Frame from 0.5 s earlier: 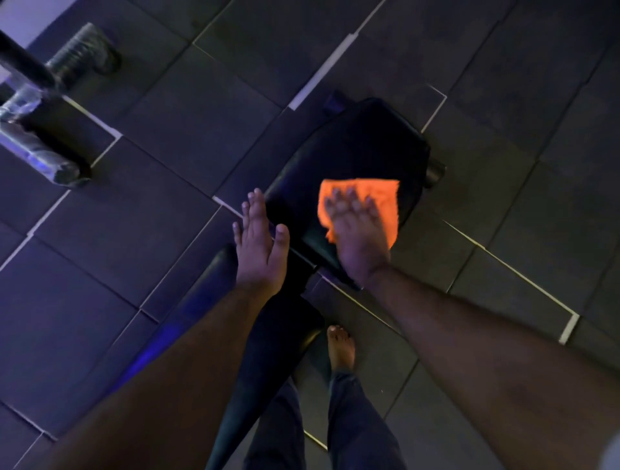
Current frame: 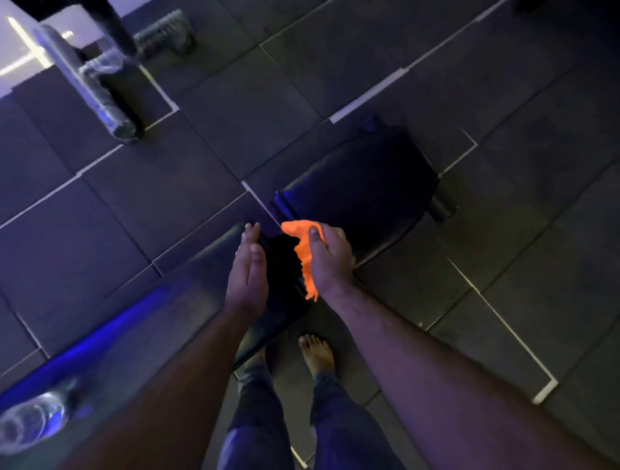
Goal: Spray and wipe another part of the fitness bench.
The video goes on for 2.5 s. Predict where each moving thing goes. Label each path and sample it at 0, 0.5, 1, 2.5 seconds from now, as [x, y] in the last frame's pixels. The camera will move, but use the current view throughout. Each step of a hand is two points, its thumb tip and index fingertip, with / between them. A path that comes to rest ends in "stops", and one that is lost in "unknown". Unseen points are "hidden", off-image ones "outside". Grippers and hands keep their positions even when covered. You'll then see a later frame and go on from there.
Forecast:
orange cleaning cloth: [305, 254] [160, 329] [72, 409] outside
clear spray bottle with white and green nozzle: [31, 423] [31, 423] [37, 399] outside
left hand: [256, 244]/[256, 228] [64, 378]/[88, 355] outside outside
right hand: [313, 229]/[301, 230] [141, 293]/[148, 308] [80, 390]/[74, 393] outside

